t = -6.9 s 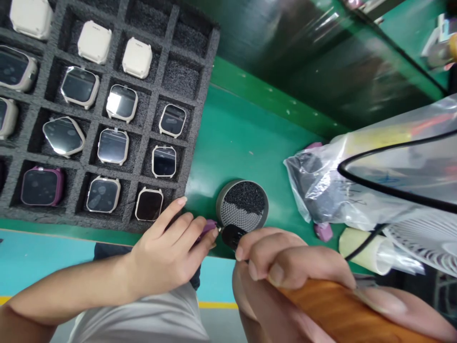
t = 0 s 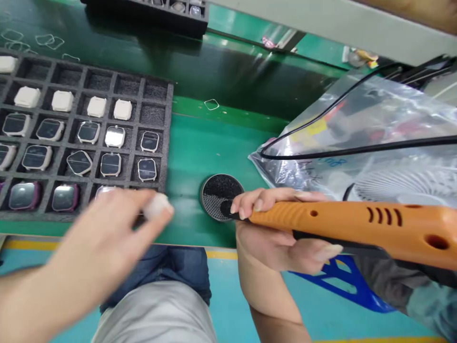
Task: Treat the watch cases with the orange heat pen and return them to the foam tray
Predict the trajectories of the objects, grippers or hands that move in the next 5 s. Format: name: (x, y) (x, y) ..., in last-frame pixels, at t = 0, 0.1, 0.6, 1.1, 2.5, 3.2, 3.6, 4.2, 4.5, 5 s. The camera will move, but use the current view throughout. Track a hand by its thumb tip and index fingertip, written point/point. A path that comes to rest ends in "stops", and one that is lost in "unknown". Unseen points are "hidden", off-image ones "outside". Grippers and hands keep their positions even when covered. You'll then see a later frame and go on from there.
orange electric pen tool: (346, 225) (338, 219) (306, 218) (270, 233) (286, 211) (279, 208) (272, 217) (262, 229) (247, 222) (283, 215)
white watch case: hidden (185, 223) (197, 221) stops
right hand: (336, 245)/(305, 196) (330, 242)/(301, 195) (339, 241)/(297, 200) (332, 268)/(276, 211) (302, 228)/(272, 187) (304, 230)/(271, 189) unknown

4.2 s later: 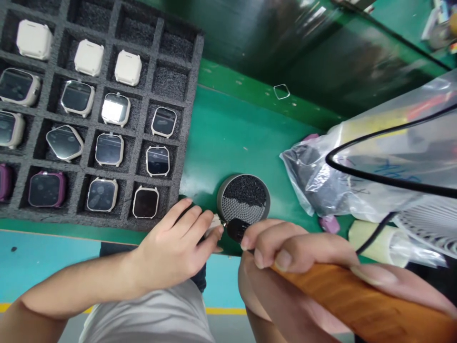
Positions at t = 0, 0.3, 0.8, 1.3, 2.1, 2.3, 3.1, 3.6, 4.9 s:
orange electric pen tool: (343, 296) (332, 293) (404, 294) (381, 293) (351, 291) (348, 290) (400, 297) (406, 275) (351, 297)
left hand: (215, 239)/(219, 227) (215, 238)/(219, 228) (219, 246)/(218, 224) (209, 239)/(215, 229) (210, 235)/(218, 229) (211, 234)/(218, 228) (212, 242)/(220, 228) (207, 245)/(217, 230) (209, 239)/(219, 231)
right hand: (383, 336)/(338, 251) (371, 305)/(354, 272) unknown

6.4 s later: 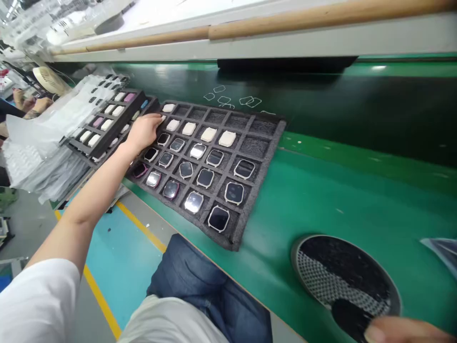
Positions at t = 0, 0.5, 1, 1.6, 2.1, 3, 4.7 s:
white watch case: (173, 125) (196, 154) (248, 220) (283, 281) (285, 285) (287, 286) (283, 286)

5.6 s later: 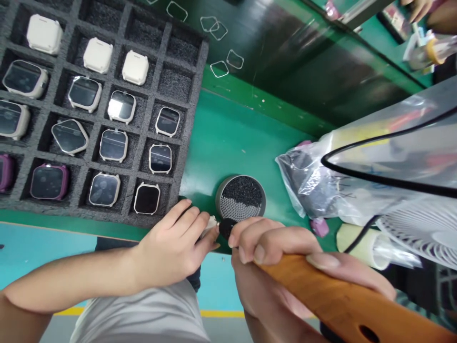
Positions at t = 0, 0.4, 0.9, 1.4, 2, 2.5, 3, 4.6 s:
orange electric pen tool: (328, 297) (399, 295) (398, 266) (373, 280) (345, 296) (326, 303) (397, 281) (348, 306)
left hand: (214, 241)/(215, 228) (214, 248)/(216, 227) (202, 245)/(215, 233) (209, 238)/(214, 233) (211, 236)/(213, 232) (210, 234)/(213, 232) (205, 244)/(218, 231) (207, 238)/(217, 231)

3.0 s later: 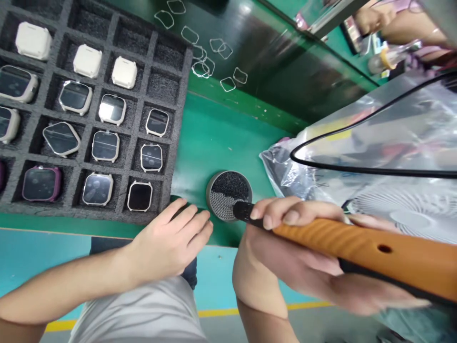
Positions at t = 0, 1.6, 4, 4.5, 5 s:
orange electric pen tool: (350, 246) (315, 271) (405, 251) (378, 240) (340, 273)
white watch case: (33, 41) (33, 41) hidden (198, 222) (203, 217)
right hand: (438, 304)/(362, 221) outside/(336, 248) (440, 290)/(383, 221) (419, 291)/(372, 218) (402, 315)/(363, 256)

